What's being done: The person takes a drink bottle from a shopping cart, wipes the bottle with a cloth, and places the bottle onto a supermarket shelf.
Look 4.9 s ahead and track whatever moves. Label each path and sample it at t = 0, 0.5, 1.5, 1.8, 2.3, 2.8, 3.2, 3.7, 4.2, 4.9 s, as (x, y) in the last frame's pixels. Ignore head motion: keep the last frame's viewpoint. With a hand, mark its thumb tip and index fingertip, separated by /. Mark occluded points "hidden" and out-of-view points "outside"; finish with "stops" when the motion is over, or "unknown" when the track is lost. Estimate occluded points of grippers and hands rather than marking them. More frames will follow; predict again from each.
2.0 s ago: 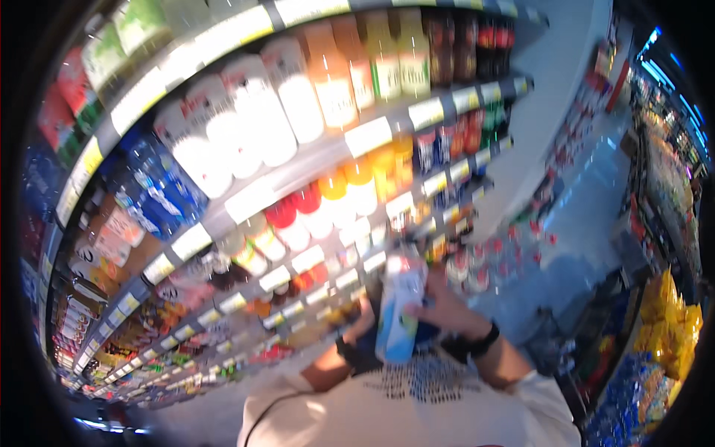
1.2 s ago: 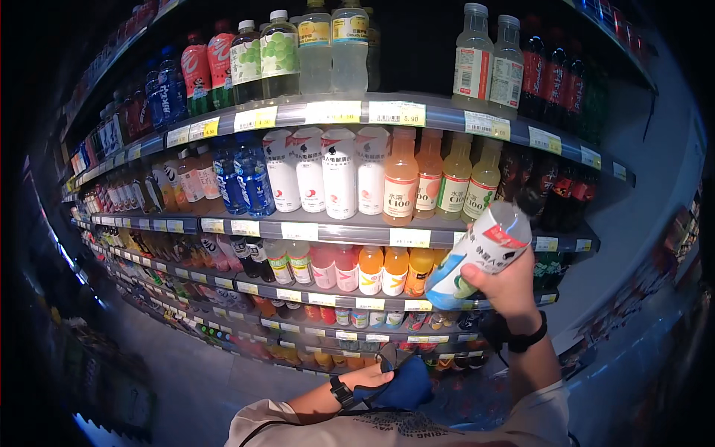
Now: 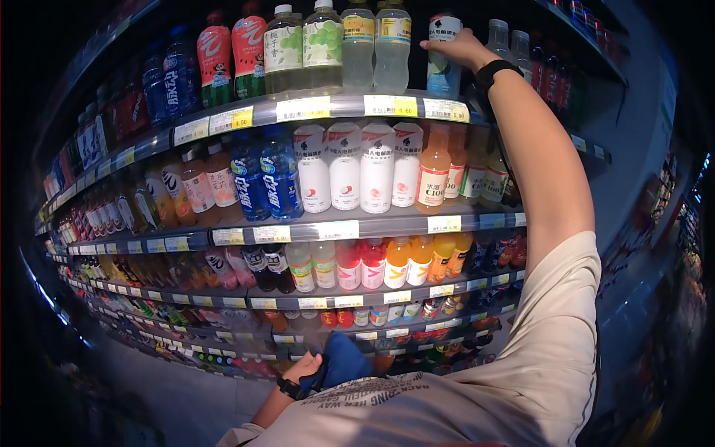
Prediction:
white and blue lime drink bottle: (444, 56) (435, 52) (413, 62) (422, 61) (431, 59) (434, 63) (433, 62) (423, 51) (426, 52) (426, 67)
blue and gray cloth: (340, 358) (367, 360) (376, 369) (374, 366) (375, 359) (379, 360) (384, 362) (382, 364) (381, 367) (394, 367)
left hand: (319, 353)/(330, 346) (353, 345)/(358, 343) (355, 358)/(366, 360) (353, 353)/(359, 357) (359, 343)/(371, 349) (359, 345)/(373, 350) (368, 345)/(381, 357) (365, 345)/(378, 353) (363, 349)/(372, 356) (375, 350)/(386, 355)
right hand: (421, 42)/(459, 34) (442, 73)/(451, 67) (410, 46)/(416, 30) (412, 49)/(418, 39) (422, 49)/(428, 45) (425, 51)/(431, 49) (424, 47)/(427, 46) (413, 50)/(425, 51) (419, 49)/(424, 50) (423, 56)/(418, 48)

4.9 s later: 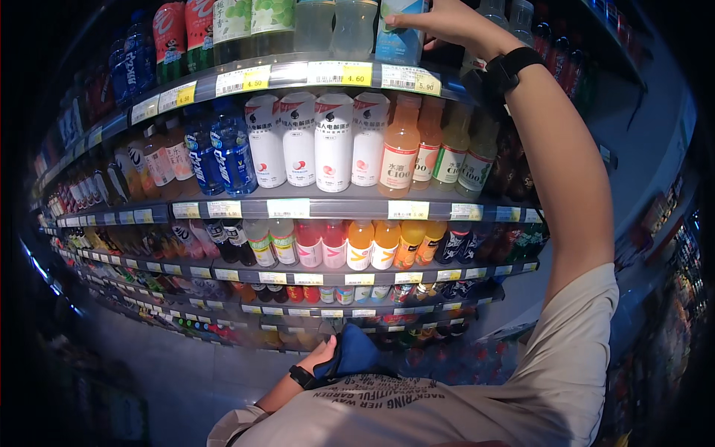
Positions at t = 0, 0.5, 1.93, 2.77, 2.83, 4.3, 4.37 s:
blue and gray cloth: (353, 351) (346, 354) (362, 365) (475, 404) (487, 407) (558, 428) (564, 422)
left hand: (333, 331)/(348, 336) (322, 334)/(343, 340) (361, 357)/(367, 352) (484, 395)/(475, 400) (496, 397)/(486, 405) (575, 423)/(551, 437) (582, 416)/(559, 430)
right hand: (393, 17)/(394, 10) (388, 24)/(397, 20) (564, 332)/(575, 317) outside/(584, 446) outside outside outside

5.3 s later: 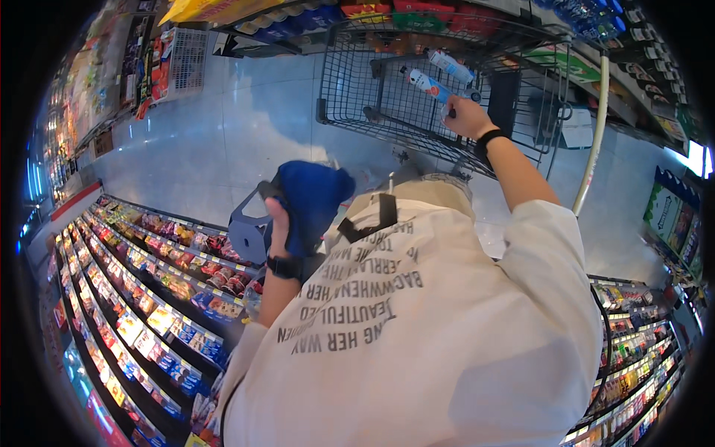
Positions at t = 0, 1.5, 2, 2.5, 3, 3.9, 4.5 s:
white and blue lime drink bottle: (454, 110) (626, 345) (619, 336) (600, 351) (556, 357) (536, 393) (539, 405)
blue and gray cloth: (309, 199) (610, 276) (623, 299) (608, 321) (553, 361) (536, 421) (552, 383)
left hand: (265, 199)/(316, 167) (626, 272)/(609, 295) (626, 315)/(605, 324) (598, 349)/(579, 340) (544, 381)/(532, 368) (559, 401)/(543, 416) (544, 398)/(534, 389)
right hand: (447, 114)/(450, 108) (623, 339)/(635, 345) (625, 332)/(623, 339) (612, 349)/(602, 366) (574, 356)/(547, 370) (557, 396)/(525, 404) (557, 401)/(541, 417)

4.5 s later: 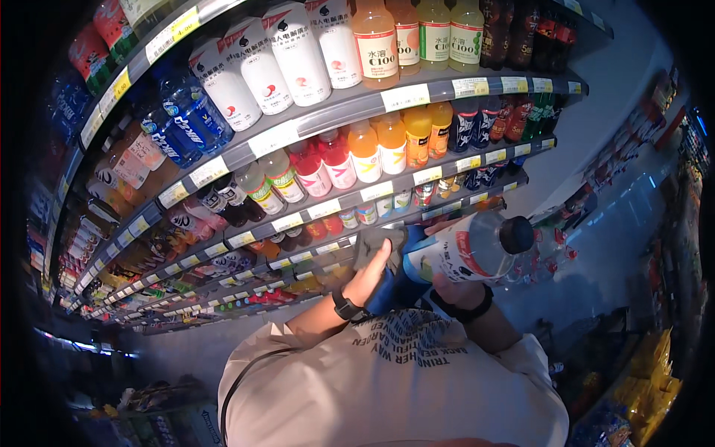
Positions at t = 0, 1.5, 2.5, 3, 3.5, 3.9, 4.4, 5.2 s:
white and blue lime drink bottle: (460, 253) (367, 260) (385, 303) (407, 288) (401, 283) (391, 265) (397, 273) (424, 258)
blue and gray cloth: (393, 268) (432, 289) (444, 306) (459, 303) (453, 303) (433, 294) (449, 294) (380, 271)
left hand: (387, 238)/(415, 241) (420, 276)/(425, 285) (412, 317)/(425, 319) (437, 288)/(446, 307) (454, 290)/(461, 301) (452, 277)/(461, 288) (440, 272)/(456, 280) (363, 259)/(384, 245)

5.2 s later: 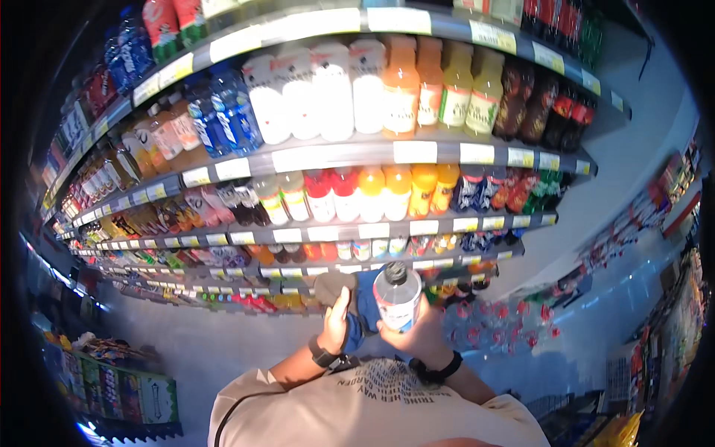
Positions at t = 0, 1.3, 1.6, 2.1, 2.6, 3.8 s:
white and blue lime drink bottle: (398, 299) (369, 298) (423, 306) (509, 345) (481, 338) (407, 323)
blue and gray cloth: (355, 302) (363, 262) (401, 279) (445, 339) (421, 360) (355, 307)
left hand: (342, 287)/(365, 280) (331, 264)/(366, 257) (413, 275)/(427, 254) (460, 328)/(472, 322) (430, 302)/(473, 315) (355, 310)/(358, 299)
right hand: (380, 323)/(403, 291) (366, 315)/(387, 291) (399, 328)/(423, 297) (460, 354)/(479, 327) (448, 359)/(471, 324) (400, 350)/(422, 295)

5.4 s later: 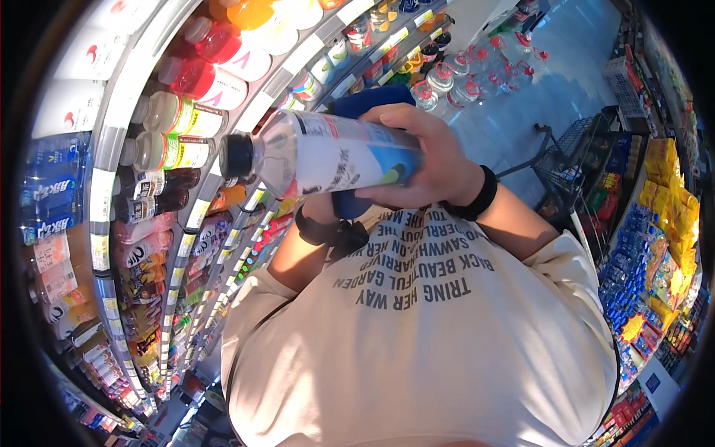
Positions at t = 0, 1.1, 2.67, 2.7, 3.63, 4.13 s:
white and blue lime drink bottle: (330, 154) (503, 102) (362, 175) (358, 171) hidden hidden
blue and gray cloth: (366, 107) (514, 76) (408, 189) (406, 187) (306, 176) (303, 201)
left hand: (312, 139)/(365, 124) (464, 129)/(470, 65) (313, 205)/(353, 139) (306, 203)/(351, 139) (256, 228)/(280, 149) (256, 264)/(269, 170)
right hand: (370, 192)/(384, 114) (541, 164)/(537, 92) (367, 183)/(329, 135) (362, 178)/(326, 129) unknown

